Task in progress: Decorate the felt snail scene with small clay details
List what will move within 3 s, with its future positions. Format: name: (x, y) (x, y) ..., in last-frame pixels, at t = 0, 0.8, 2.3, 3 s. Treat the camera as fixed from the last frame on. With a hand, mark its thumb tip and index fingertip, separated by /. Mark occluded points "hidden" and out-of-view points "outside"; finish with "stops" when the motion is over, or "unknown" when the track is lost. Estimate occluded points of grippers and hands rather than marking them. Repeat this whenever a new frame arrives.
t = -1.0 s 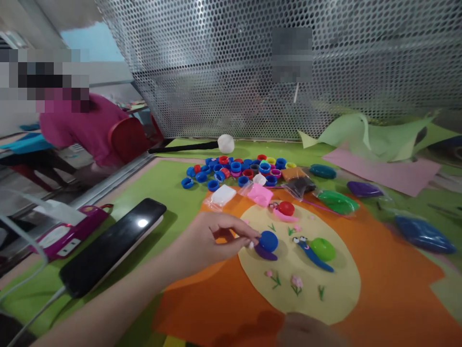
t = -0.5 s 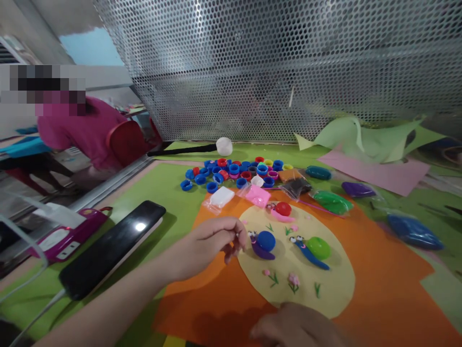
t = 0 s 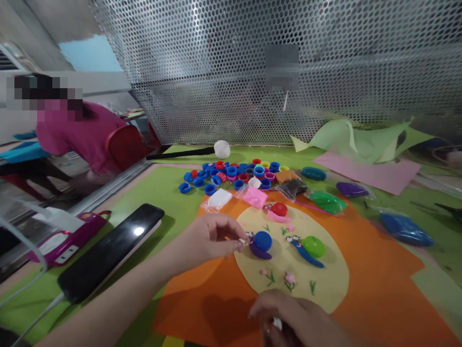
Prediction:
tiny pale pink clay piece: (242, 242) (268, 268) (275, 265) (260, 248)
left hand: (243, 246)/(244, 242) (267, 266)/(266, 271) (271, 270)/(269, 270) (263, 252)/(267, 247)
right hand: (275, 329)/(251, 322) (286, 269)/(263, 239) (295, 278)/(279, 269) (283, 258)/(280, 256)

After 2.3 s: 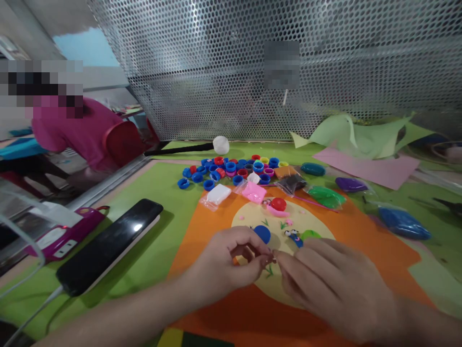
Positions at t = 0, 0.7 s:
tiny pale pink clay piece: (273, 257) (258, 241)
left hand: (268, 262)/(267, 262) (260, 245)/(264, 240)
right hand: (292, 270)/(277, 261) (281, 251)/(278, 248)

